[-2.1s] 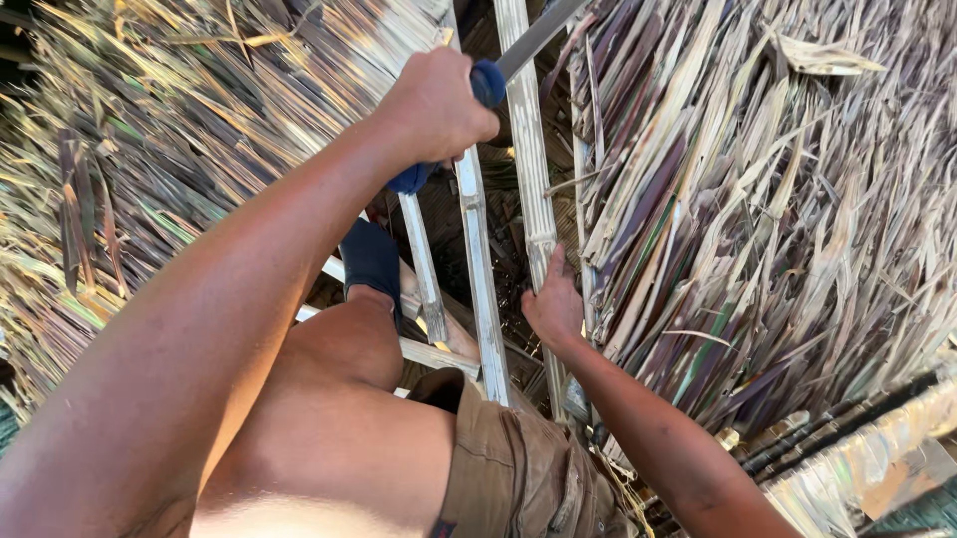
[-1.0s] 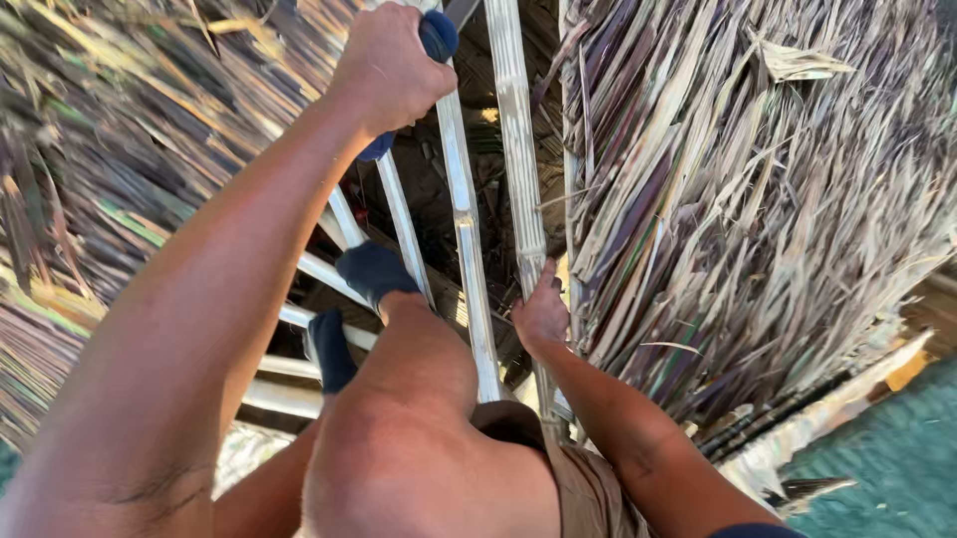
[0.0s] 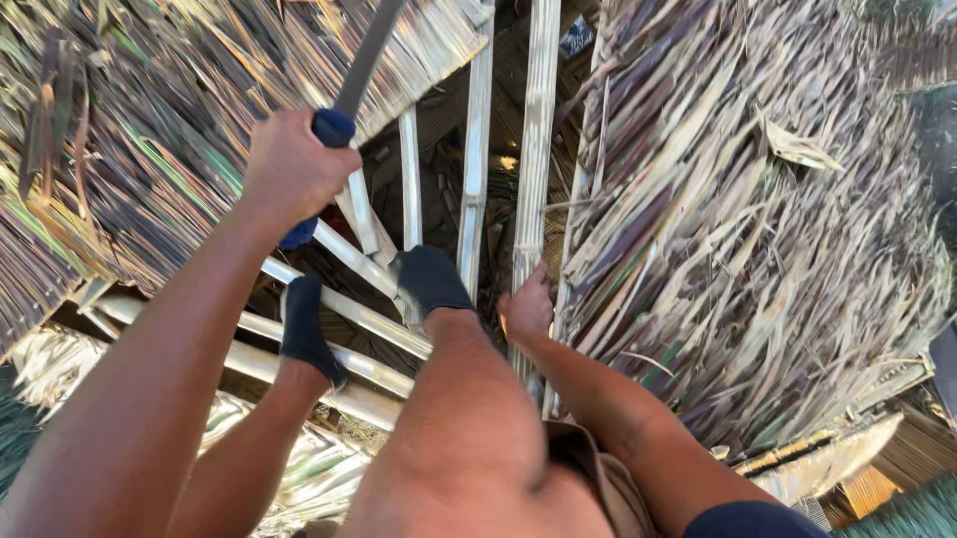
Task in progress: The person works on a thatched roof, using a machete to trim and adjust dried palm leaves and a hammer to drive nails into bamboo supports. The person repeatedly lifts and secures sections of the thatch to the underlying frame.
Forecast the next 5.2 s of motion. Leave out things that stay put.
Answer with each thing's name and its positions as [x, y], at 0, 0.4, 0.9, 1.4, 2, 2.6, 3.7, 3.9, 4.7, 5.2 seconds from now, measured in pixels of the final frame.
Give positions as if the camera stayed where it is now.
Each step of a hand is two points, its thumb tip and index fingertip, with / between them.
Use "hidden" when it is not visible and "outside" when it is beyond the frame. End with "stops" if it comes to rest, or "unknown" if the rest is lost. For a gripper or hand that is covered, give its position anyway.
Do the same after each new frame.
machete with blue handle: [351, 93] [368, 131] [340, 121] [341, 193] [333, 258] [372, 242] [547, 347] [542, 346] [537, 341] [532, 334]
left hand: [352, 159]/[333, 150] [372, 198]/[348, 184] [356, 160]/[324, 125] [358, 245]/[344, 234] [351, 244]/[403, 237] [453, 359]/[447, 355] [371, 360]/[393, 362] [371, 359]/[393, 361] [365, 367]/[349, 363] [366, 360]/[375, 352]
right hand: [506, 295]/[550, 265] [512, 272]/[547, 261] [508, 283]/[533, 269] [459, 272]/[455, 250] [391, 325]/[387, 297] [395, 281]/[418, 266] [587, 328]/[566, 299] [583, 330]/[553, 301] [579, 326]/[561, 305] [571, 328]/[543, 301]

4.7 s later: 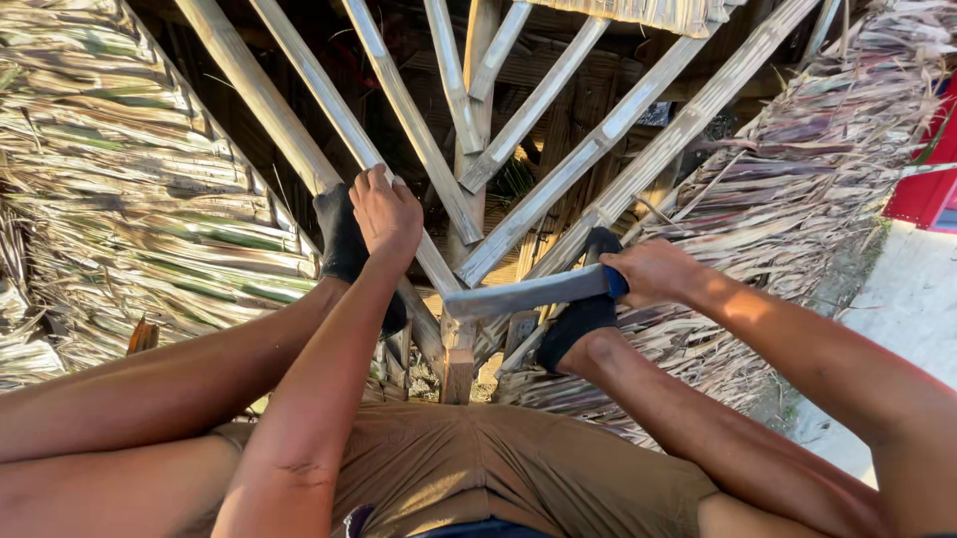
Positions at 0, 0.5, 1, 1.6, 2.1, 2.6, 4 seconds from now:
machete with blue handle: [565, 287] [569, 279] [571, 281] [558, 147] [506, 96] [466, 117] [325, 219]
left hand: [396, 184]/[380, 168] [412, 178]/[417, 179] [399, 177]/[411, 181] [262, 72]/[259, 66] [72, 24]/[62, 15] [96, 76]/[110, 78] [284, 437]/[280, 452]
right hand: [615, 301]/[613, 275] [609, 298]/[603, 261] [627, 298]/[620, 261] [627, 201]/[632, 172] [560, 174]/[570, 143] [518, 197]/[523, 140] [379, 228]/[354, 198]

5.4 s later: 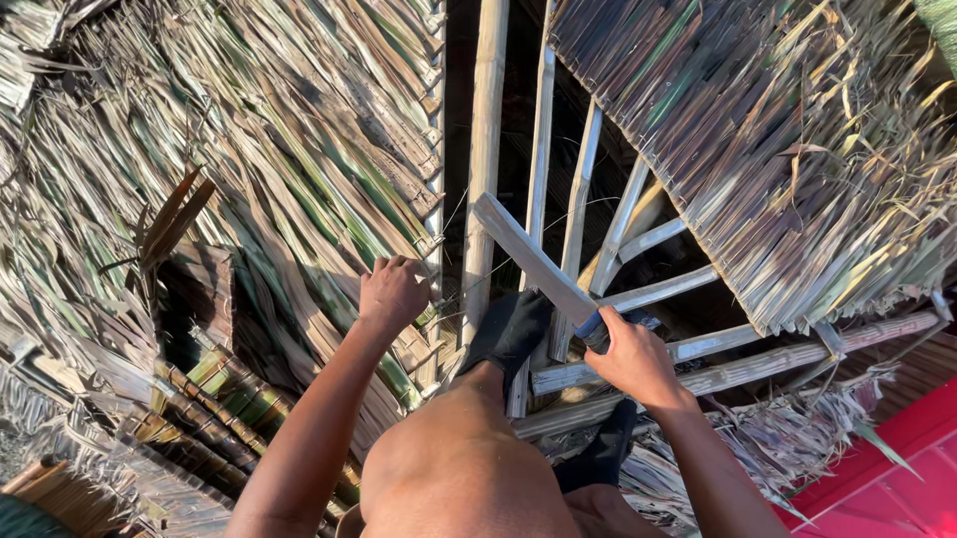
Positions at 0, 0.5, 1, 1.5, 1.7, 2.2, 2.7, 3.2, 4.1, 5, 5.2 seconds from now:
machete with blue handle: [565, 294] [543, 278] [516, 229] [463, 245] [458, 243] [442, 231] [442, 238] [438, 232] [439, 233] [569, 263] [548, 253]
long dried palm leaf: hidden hidden hidden hidden hidden hidden hidden hidden hidden [298, 171] [280, 151]
left hand: [422, 288]/[416, 270] [399, 236]/[414, 210] [388, 241]/[403, 220] [398, 250]/[385, 211] [405, 236]/[388, 200] [395, 225]/[386, 200] [397, 234]/[389, 205] [406, 246]/[403, 220] [411, 242]/[421, 217] [394, 268]/[411, 238] [397, 262]/[403, 235]
right hand: [589, 352]/[598, 317] [583, 331]/[587, 295] [575, 252]/[569, 234] [491, 277]/[490, 267] [492, 282]/[485, 241] [463, 267]/[462, 233] [454, 266]/[469, 211] [446, 255]/[458, 227] [442, 252]/[452, 222] [656, 292]/[639, 259] [630, 271]/[614, 244]

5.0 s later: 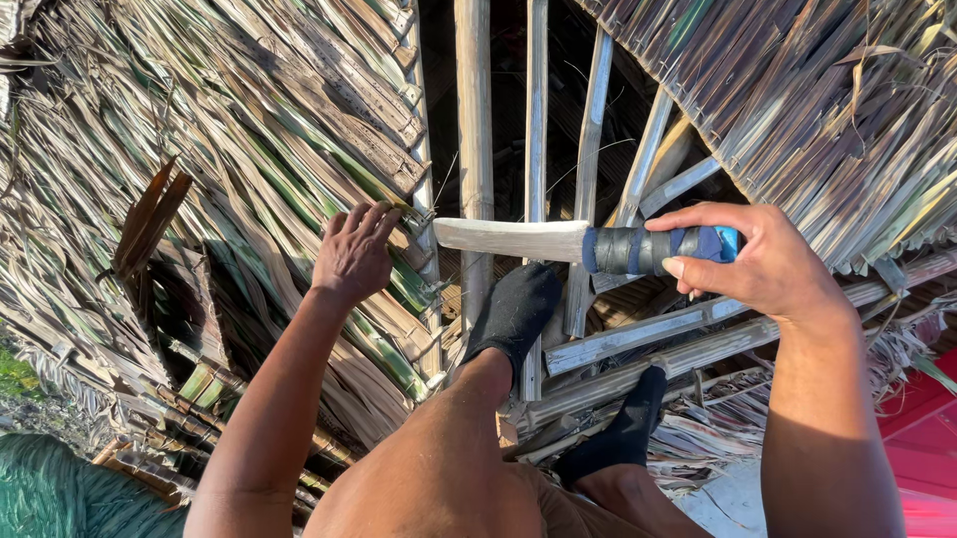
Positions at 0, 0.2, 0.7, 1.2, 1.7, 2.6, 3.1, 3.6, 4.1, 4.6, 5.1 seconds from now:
machete with blue handle: [568, 242] [543, 232] [502, 194] [469, 197] [504, 172] [483, 201] [430, 215] [440, 207] hidden hidden hidden
long dried palm leaf: [254, 157] [227, 138] [175, 147] [189, 204] [198, 273] [218, 267] [222, 277] [219, 271] [220, 290] [213, 303] [203, 282]
left hand: [380, 254]/[395, 218] [382, 248]/[385, 216] [387, 258]/[386, 253] [377, 247]/[376, 247] [368, 274]/[362, 253] [363, 265]/[373, 265] [371, 263]/[375, 265] [370, 265]/[372, 267] [368, 277]/[374, 274] [378, 276]/[379, 274] [369, 279]/[374, 273]
right hand: [676, 272]/[654, 231] [642, 248]/[623, 214] [592, 170]/[558, 141] [545, 165]/[499, 145] [586, 112]/[564, 108] [522, 190]/[532, 151] [457, 182]/[458, 166] [464, 178]/[478, 157] [424, 201]/[424, 195] [432, 217]/[421, 202] [402, 233]/[401, 231]

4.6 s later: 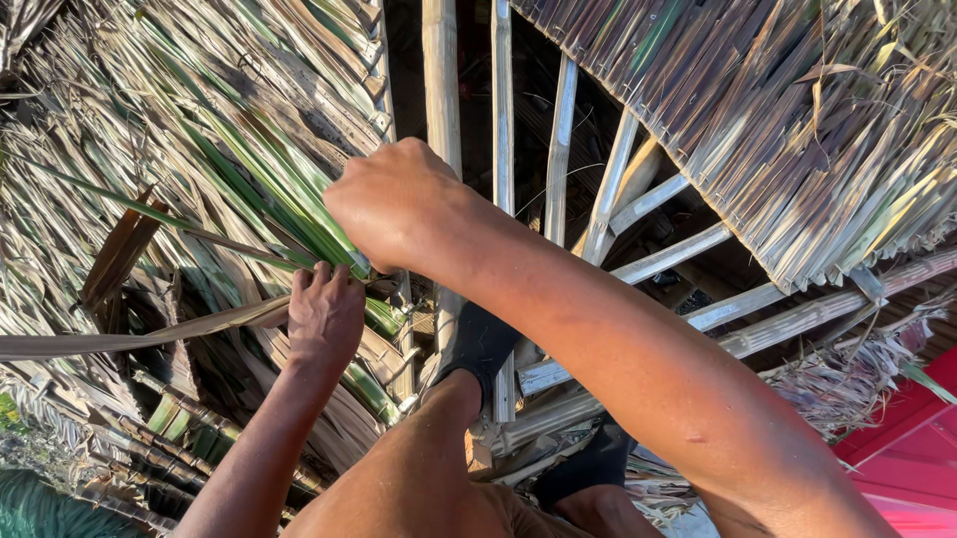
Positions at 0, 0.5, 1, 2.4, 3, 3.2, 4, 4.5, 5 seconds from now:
machete with blue handle: hidden hidden hidden [374, 256] [388, 126] [479, 120] [664, 227] [854, 435] [678, 518]
long dried palm leaf: [179, 330] [170, 309] [156, 296] [173, 241] hidden hidden hidden hidden hidden
left hand: [349, 297]/[351, 294] [340, 300]/[346, 294] [329, 292]/[339, 276] [317, 273]/[320, 248] [433, 165]/[407, 92] [500, 182]/[502, 99] [657, 246]/[677, 226] [846, 379]/[842, 370] [712, 513]/[712, 504]
right hand: [392, 238]/[380, 225] [370, 254]/[369, 252] [358, 256]/[353, 256] [390, 258]/[363, 225] [400, 136]/[410, 77] [538, 154]/[563, 108] [629, 298]/[635, 279] [830, 499]/[819, 493] [658, 513]/[644, 507]

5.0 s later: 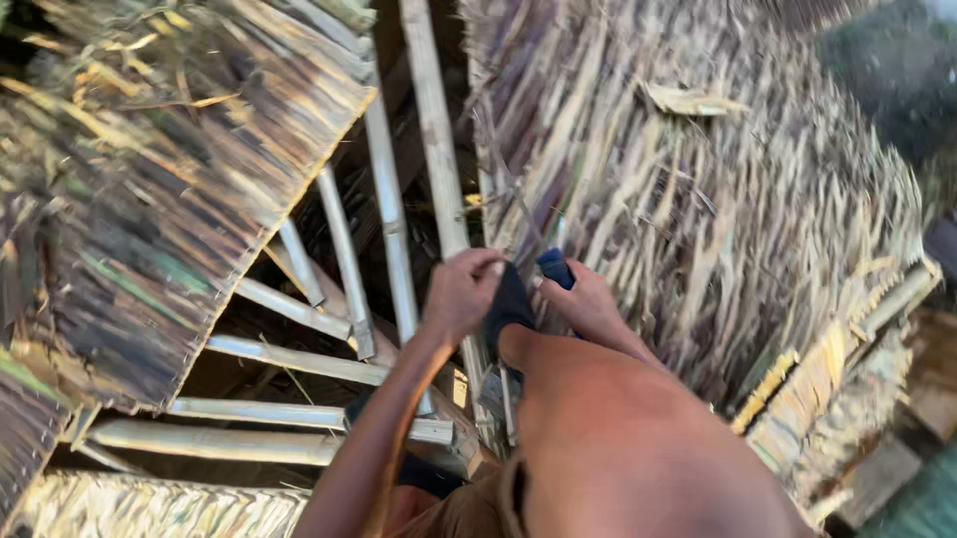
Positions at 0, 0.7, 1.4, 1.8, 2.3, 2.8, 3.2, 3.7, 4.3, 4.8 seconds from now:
machete with blue handle: [558, 250] [671, 323] hidden hidden hidden hidden [633, 324] [659, 306] [690, 443] outside
left hand: [497, 267]/[498, 257] [575, 221]/[566, 198] [418, 224]/[412, 215] [410, 260]/[409, 254] [413, 250]/[414, 246] [432, 256]/[429, 259] [424, 273]/[392, 263] [401, 307]/[366, 287] [605, 219]/[595, 195] [643, 499]/[645, 490]
right hand: [540, 284]/[554, 281] [635, 365]/[647, 366] [585, 376]/[594, 354] outside/[550, 488] outside outside/[610, 508] [568, 348]/[568, 318] [613, 325]/[621, 328] [650, 480]/[657, 482] outside

